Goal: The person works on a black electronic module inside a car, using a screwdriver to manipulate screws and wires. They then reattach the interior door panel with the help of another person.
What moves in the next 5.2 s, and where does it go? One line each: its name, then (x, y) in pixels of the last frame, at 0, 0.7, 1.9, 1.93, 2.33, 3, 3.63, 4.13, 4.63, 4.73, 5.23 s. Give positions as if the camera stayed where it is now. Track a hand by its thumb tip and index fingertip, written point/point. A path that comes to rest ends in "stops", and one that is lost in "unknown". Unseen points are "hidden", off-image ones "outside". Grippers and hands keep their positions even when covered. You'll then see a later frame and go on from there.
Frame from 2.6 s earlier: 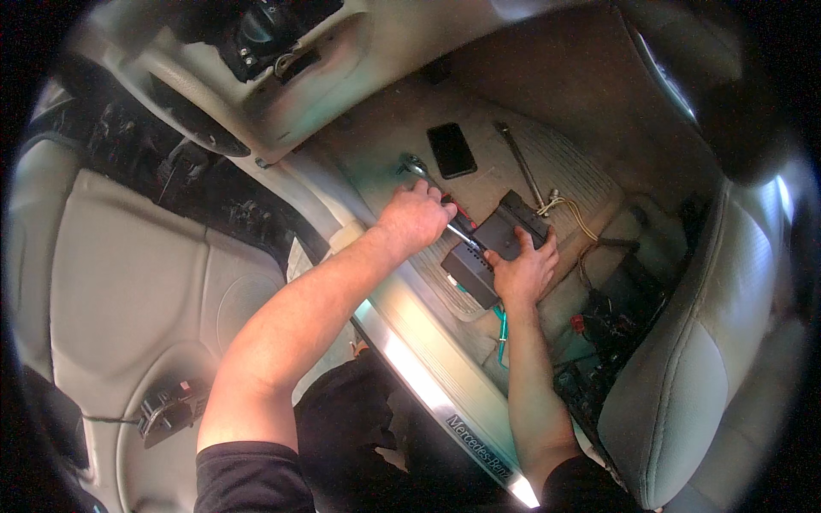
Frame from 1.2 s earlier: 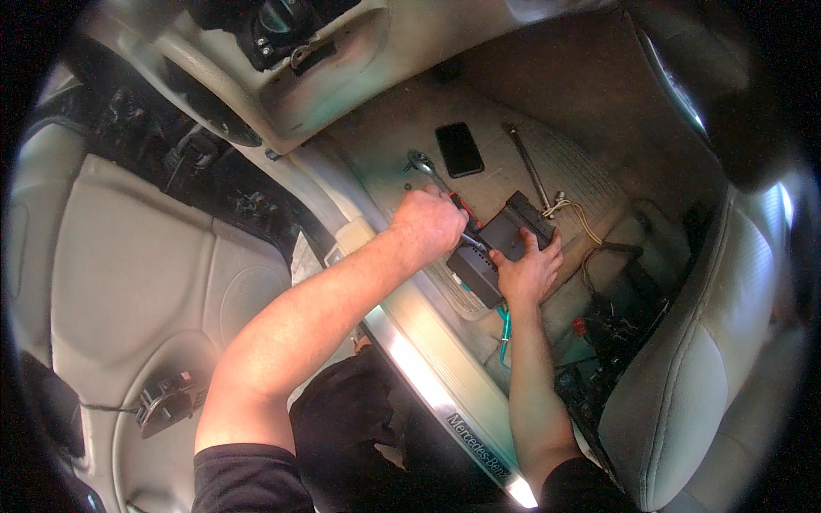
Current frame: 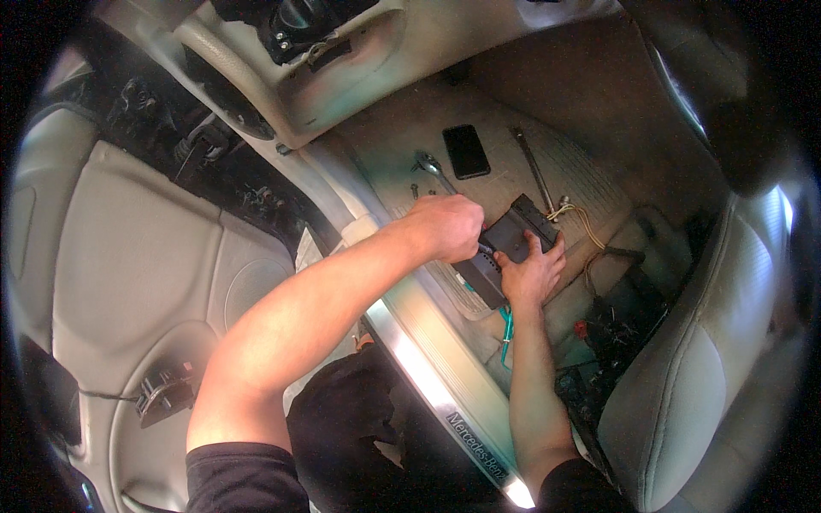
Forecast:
black-handled screwdriver: (478, 244) (481, 247) (426, 185) stops
small metal jumper wire: hidden hidden hidden hidden (465, 241) (464, 219) hidden hidden hidden hidden hidden
left hand: (462, 240)/(456, 238) (461, 246)/(454, 244) (471, 241)/(466, 233) (469, 241)/(466, 233) (458, 245)/(464, 237) (466, 232)/(458, 221) (483, 248)/(477, 239) (484, 247)/(476, 237) (486, 250)/(478, 240) (485, 250)/(478, 240) (478, 243)/(471, 233)

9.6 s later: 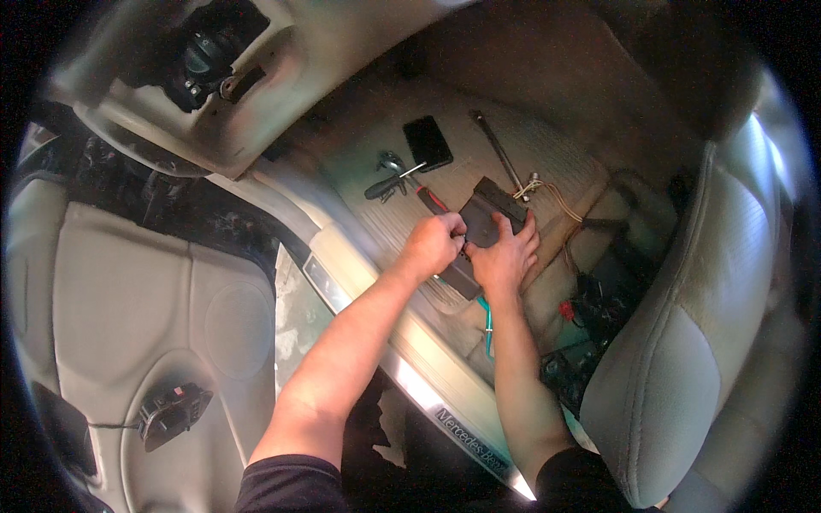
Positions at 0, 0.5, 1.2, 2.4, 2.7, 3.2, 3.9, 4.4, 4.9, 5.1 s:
black electronic module: (478, 235) (476, 236) (478, 235) (477, 234) (475, 233) (478, 233) (474, 233) (476, 232) (481, 219) (490, 219)
small metal jumper wire: hidden (443, 215) (490, 227) (498, 233) (497, 232) (497, 233) hidden hidden hidden hidden
left hand: (461, 239)/(458, 229) (445, 219)/(442, 210) (457, 235)/(445, 228) (451, 241)/(444, 238) (451, 243)/(446, 241) (454, 245)/(444, 240) (460, 246)/(453, 239) (456, 243)/(449, 237) (464, 235)/(461, 230) (466, 237)/(459, 229)
right hand: (473, 247)/(498, 215) (472, 248)/(497, 214) (486, 235)/(494, 227) (494, 238)/(499, 235) (492, 238)/(497, 236) (492, 239)/(496, 236) (496, 236)/(504, 227) (495, 234)/(503, 225) (502, 225)/(509, 216) (504, 225)/(513, 216)

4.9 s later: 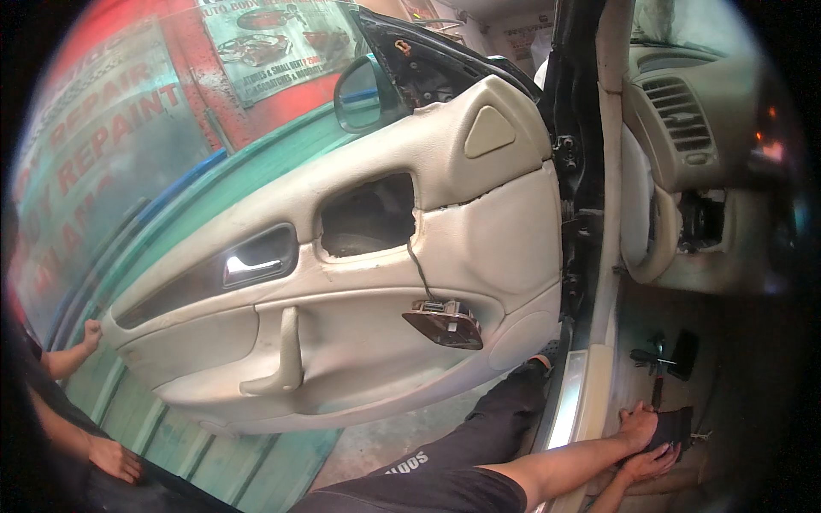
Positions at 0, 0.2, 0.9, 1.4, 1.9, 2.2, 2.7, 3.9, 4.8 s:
left hand: (649, 430)/(650, 426) (648, 432)/(650, 424) (646, 432)/(647, 426) (641, 435)/(641, 425) (639, 434)/(638, 422) (641, 431)/(641, 421) (644, 427)/(644, 421) (665, 420)/(667, 413) (652, 428)/(655, 421)
right hand: (672, 444)/(677, 443) (672, 445)/(679, 446) (670, 444)/(676, 444) (666, 439)/(672, 440) (664, 440)/(670, 439) (666, 439)/(672, 440) (665, 440)/(671, 442) (655, 439)/(672, 431) (646, 441)/(674, 436)

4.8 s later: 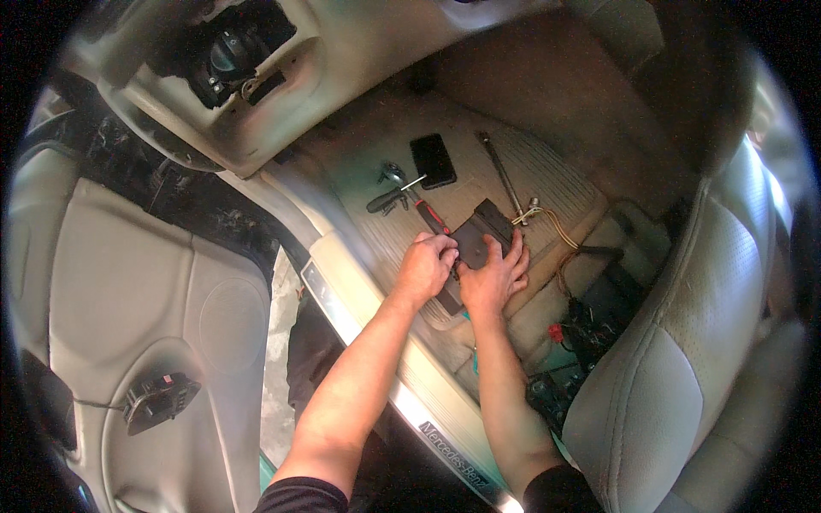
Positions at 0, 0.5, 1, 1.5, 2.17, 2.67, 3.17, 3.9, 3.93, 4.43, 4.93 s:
right hand: (464, 266)/(489, 239) (464, 264)/(490, 240) (466, 264)/(491, 239) (467, 263)/(491, 239) (467, 262)/(490, 238) (466, 264)/(490, 238) (464, 265)/(477, 241) (460, 264)/(460, 259) (460, 264)/(461, 260) (463, 259)/(465, 253) (471, 265)/(469, 249)

